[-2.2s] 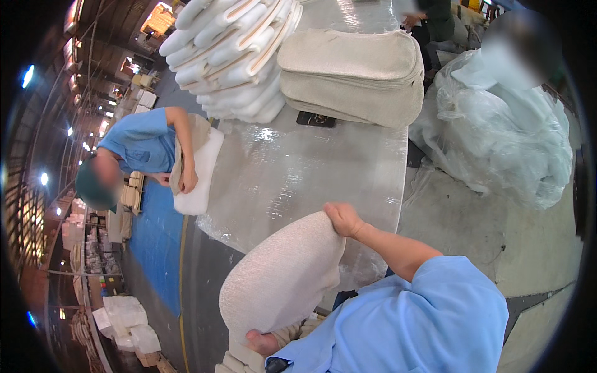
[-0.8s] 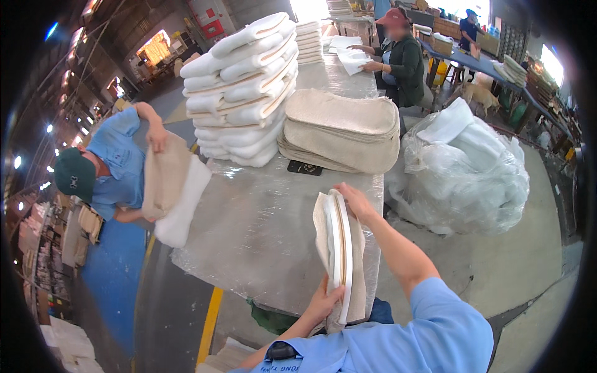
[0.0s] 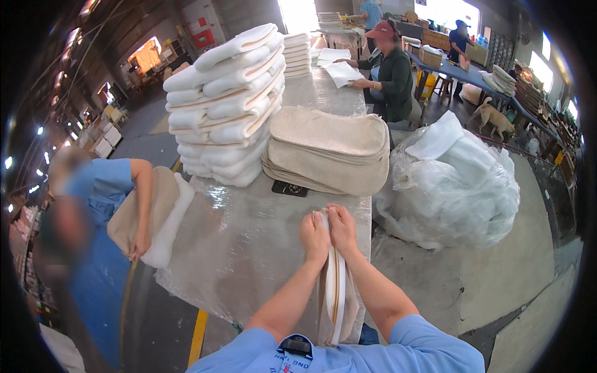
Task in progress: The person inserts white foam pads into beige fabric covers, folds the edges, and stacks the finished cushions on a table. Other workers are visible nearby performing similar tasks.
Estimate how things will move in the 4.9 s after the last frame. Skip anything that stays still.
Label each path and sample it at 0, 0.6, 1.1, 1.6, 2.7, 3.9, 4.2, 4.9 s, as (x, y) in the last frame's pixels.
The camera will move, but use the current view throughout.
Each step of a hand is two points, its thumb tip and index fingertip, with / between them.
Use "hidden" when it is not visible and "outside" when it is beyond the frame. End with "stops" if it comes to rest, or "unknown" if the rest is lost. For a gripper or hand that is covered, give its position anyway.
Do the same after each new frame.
beige fabric-covered cushion: (336, 275) (330, 273) (333, 268) (331, 270) (324, 263) (296, 293) (315, 274) (338, 283)
left hand: (316, 212)/(320, 215) (321, 219)/(321, 219) (308, 188)/(320, 195) (330, 197)/(338, 209) (257, 281)/(259, 280) (232, 259)/(250, 250) (308, 279)/(319, 270) (327, 258)/(336, 255)
right hand: (330, 209)/(327, 206) (330, 215)/(327, 214) (327, 216)/(325, 214) (327, 221)/(326, 220) (371, 214)/(368, 219) (327, 321)/(325, 299) (320, 295)/(326, 266) (366, 253)/(356, 241)

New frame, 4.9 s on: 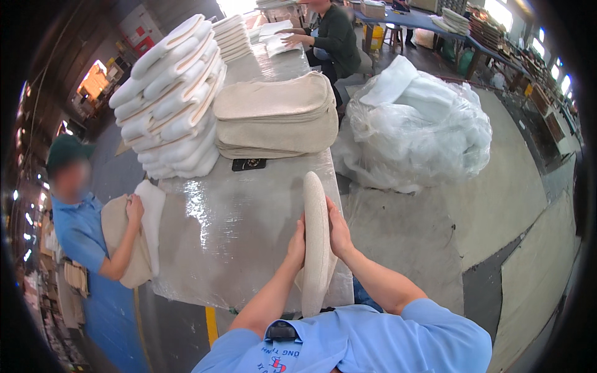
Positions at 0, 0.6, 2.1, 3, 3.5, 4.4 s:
left hand: (299, 220)/(309, 215) (305, 225)/(310, 219) (309, 274)/(311, 267) (314, 263)/(300, 241) (304, 247)/(293, 227) (305, 249)/(296, 230)
right hand: (334, 206)/(324, 197) (331, 216)/(322, 209) (333, 238)/(326, 235) (334, 241)/(335, 221) (307, 242)/(303, 218) (323, 243)/(318, 218)

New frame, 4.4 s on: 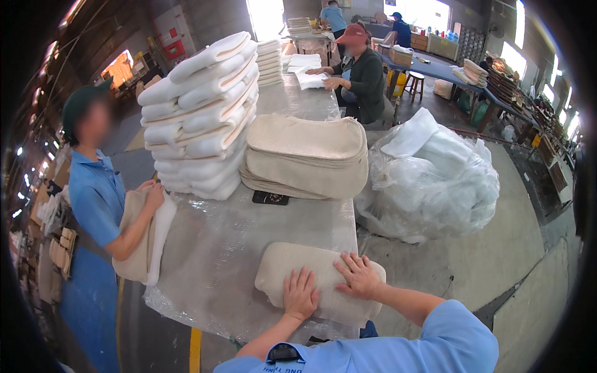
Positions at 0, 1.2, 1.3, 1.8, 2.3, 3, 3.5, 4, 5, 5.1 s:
beige fabric-covered cushion: (320, 282) (322, 282) (322, 282) (321, 281) (319, 285) (326, 281) (327, 290) (330, 303) (331, 309) (331, 310)
left hand: (319, 289)/(313, 270) (318, 290)/(314, 273) (317, 289)/(313, 272) (332, 292)/(315, 283) (337, 296)/(319, 288) (273, 265)/(258, 263) (264, 289)/(260, 300) (293, 353)/(286, 355) (350, 343)/(338, 328) (349, 343)/(336, 328)
right hand: (337, 286)/(336, 262) (338, 293)/(335, 267) (337, 293)/(332, 267) (340, 293)/(331, 269) (345, 287)/(336, 265) (365, 280)/(358, 277) (365, 262)/(362, 263) (336, 250)/(343, 248) stops

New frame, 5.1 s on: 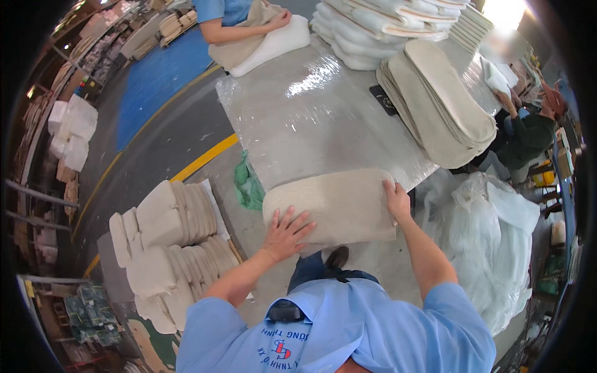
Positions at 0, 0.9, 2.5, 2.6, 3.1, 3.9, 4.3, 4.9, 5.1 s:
beige fabric-covered cushion: (329, 208) (329, 199) (336, 206) (335, 206) (332, 202) (332, 202) (314, 207) (174, 270) (160, 296)
left hand: (305, 244)/(314, 221) (321, 213)/(310, 201) (321, 159)/(313, 139) (321, 160)/(311, 139) (347, 220)/(339, 195) (346, 250)/(345, 226) (317, 250)/(316, 233) (178, 285)/(154, 276) (179, 316)/(165, 300)
right hand: (385, 180)/(392, 186) (342, 224)/(344, 195) (336, 264)/(327, 247) (356, 250)/(358, 229) (371, 222)/(382, 216) (369, 233)/(366, 226) (377, 225)/(371, 215) (227, 248)/(227, 222) (161, 273)/(154, 260)

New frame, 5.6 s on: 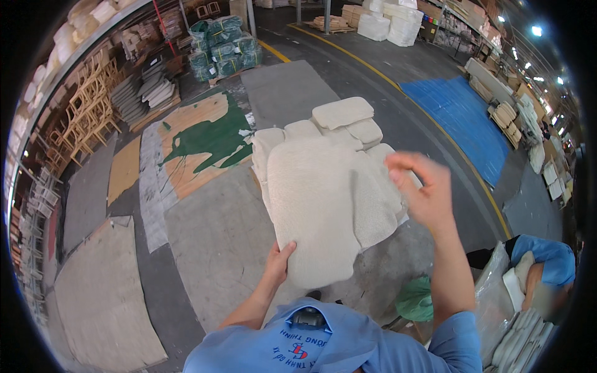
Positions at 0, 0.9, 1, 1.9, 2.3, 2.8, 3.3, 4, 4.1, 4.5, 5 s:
beige fabric-covered cushion: (312, 211) (317, 213) (305, 194) hidden hidden hidden hidden hidden hidden hidden hidden
white foam pad: hidden hidden hidden hidden hidden hidden hidden hidden hidden (460, 361) (421, 350)
left hand: (293, 243)/(290, 235) (303, 239)/(291, 255) (301, 251)/(300, 240) outside/(372, 371) (421, 367)/(424, 359) unknown
right hand: (391, 175)/(390, 161) (371, 350)/(368, 350) (378, 342)/(377, 342) outside outside outside stops

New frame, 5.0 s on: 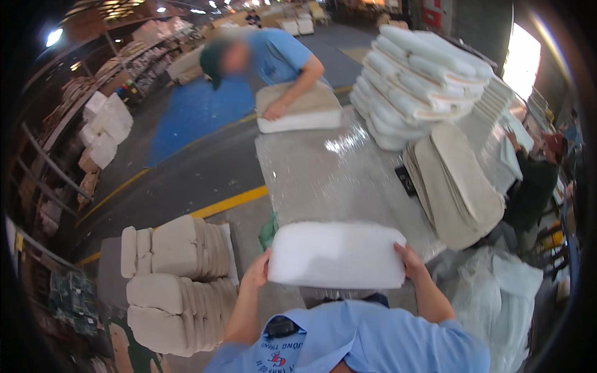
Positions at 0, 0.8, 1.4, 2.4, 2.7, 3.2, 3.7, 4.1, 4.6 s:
white foam pad: (338, 256) (337, 258) (335, 269) (336, 274) (339, 273) (335, 275) (330, 283) (339, 292) (328, 294)
left hand: (272, 244)/(279, 247) (259, 250)/(270, 255) (253, 257)/(267, 253) (332, 281)/(322, 267) (334, 281)/(322, 268) (331, 282)/(323, 269) (322, 288)/(323, 274) (320, 297)/(325, 283) (318, 298)/(321, 286)
right hand: (393, 240)/(391, 239) (412, 242)/(406, 247) (416, 248)/(401, 252) (332, 274)/(340, 262) (355, 233)/(356, 238) (393, 228)/(383, 242) (390, 253)/(384, 263) (401, 256)/(392, 265) (356, 290)/(362, 278)

